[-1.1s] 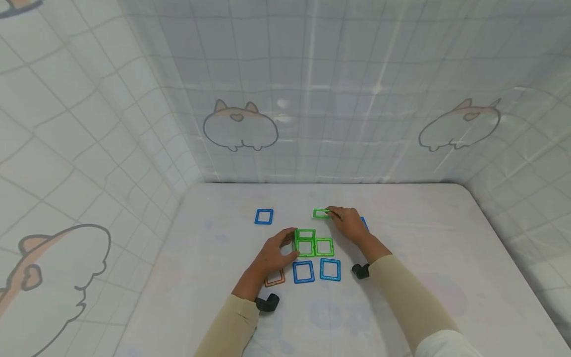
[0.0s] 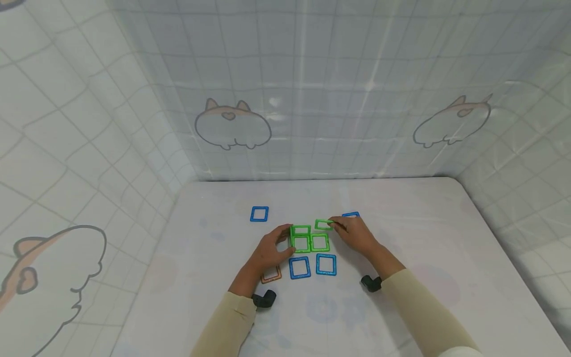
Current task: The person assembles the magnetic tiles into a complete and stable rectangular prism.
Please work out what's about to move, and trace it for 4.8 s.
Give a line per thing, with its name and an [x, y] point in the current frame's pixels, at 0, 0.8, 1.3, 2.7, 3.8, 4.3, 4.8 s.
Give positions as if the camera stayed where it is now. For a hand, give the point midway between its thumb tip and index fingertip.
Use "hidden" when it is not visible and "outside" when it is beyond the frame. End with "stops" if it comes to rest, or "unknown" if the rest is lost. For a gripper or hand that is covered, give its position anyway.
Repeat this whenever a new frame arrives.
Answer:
green square magnetic tile: [323, 224] [319, 239] [319, 238] [321, 230] stops
right hand: [322, 225] [314, 241] [315, 238] [320, 231] [346, 225] [348, 225] [354, 223]

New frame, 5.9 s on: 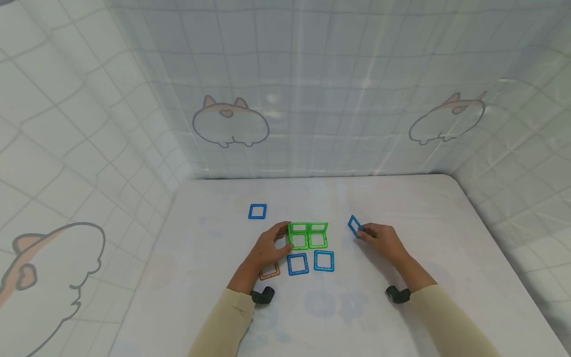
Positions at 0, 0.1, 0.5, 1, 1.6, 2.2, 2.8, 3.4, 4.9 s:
blue square magnetic tile: [355, 226] [353, 227] [351, 228] [345, 234] [334, 237] [328, 235] stops
right hand: [352, 234] [349, 236] [347, 238] [339, 247] [326, 252] [320, 250] stops

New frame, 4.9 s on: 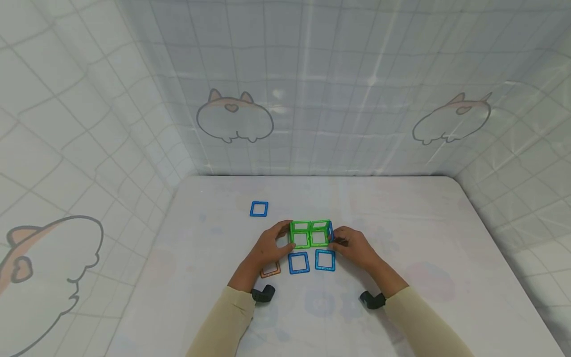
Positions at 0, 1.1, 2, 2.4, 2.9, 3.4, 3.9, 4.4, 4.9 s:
left hand: [286, 234] [287, 230] [288, 231] [287, 231] [287, 231] [287, 231] [287, 230] [291, 225] [296, 222]
right hand: [321, 246] [322, 240] [322, 238] [323, 236] [320, 226] [316, 219] [314, 219] [310, 216] [304, 226]

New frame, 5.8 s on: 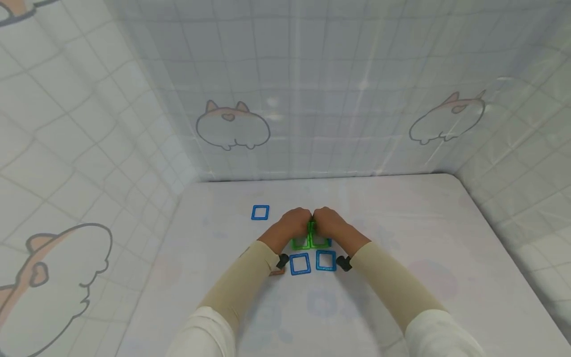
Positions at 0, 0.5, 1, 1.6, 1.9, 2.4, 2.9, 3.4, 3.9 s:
left hand: [301, 230] [299, 233] [299, 232] [301, 225] [299, 224] [287, 238] [284, 258] [291, 272] [291, 270]
right hand: [308, 230] [310, 230] [310, 230] [308, 226] [321, 219] [333, 239] [330, 262] [322, 266] [322, 270]

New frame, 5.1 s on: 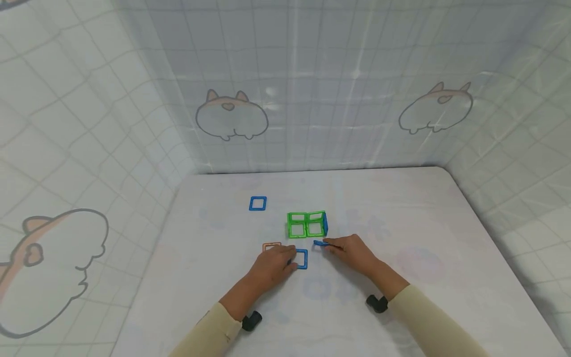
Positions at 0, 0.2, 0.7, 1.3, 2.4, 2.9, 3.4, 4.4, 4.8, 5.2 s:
blue square magnetic tile: [322, 244] [322, 242] [320, 243] [313, 240] [300, 231] stops
left hand: [290, 260] [289, 253] [282, 235] [283, 222] stops
right hand: [318, 248] [318, 246] [318, 244] [310, 241] [296, 230] [296, 229] [299, 230] [290, 262] [293, 259] [303, 257]

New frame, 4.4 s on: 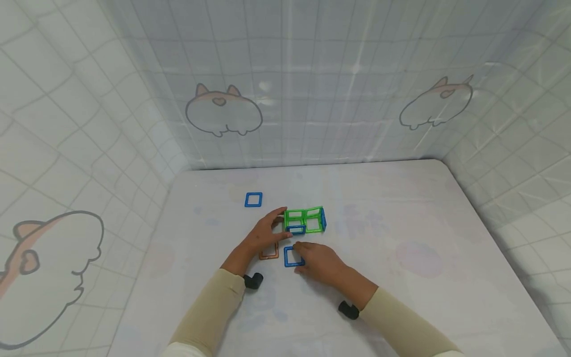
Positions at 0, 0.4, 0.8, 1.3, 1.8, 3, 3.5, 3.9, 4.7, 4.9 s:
blue and orange square magnetic tile: [294, 256] [293, 254] [298, 249] [317, 247] [322, 241] [317, 235] [314, 231] stops
right hand: [286, 262] [289, 258] [299, 256] [315, 247] [319, 240] [316, 234] [315, 232] [316, 231] [323, 212] [315, 210]

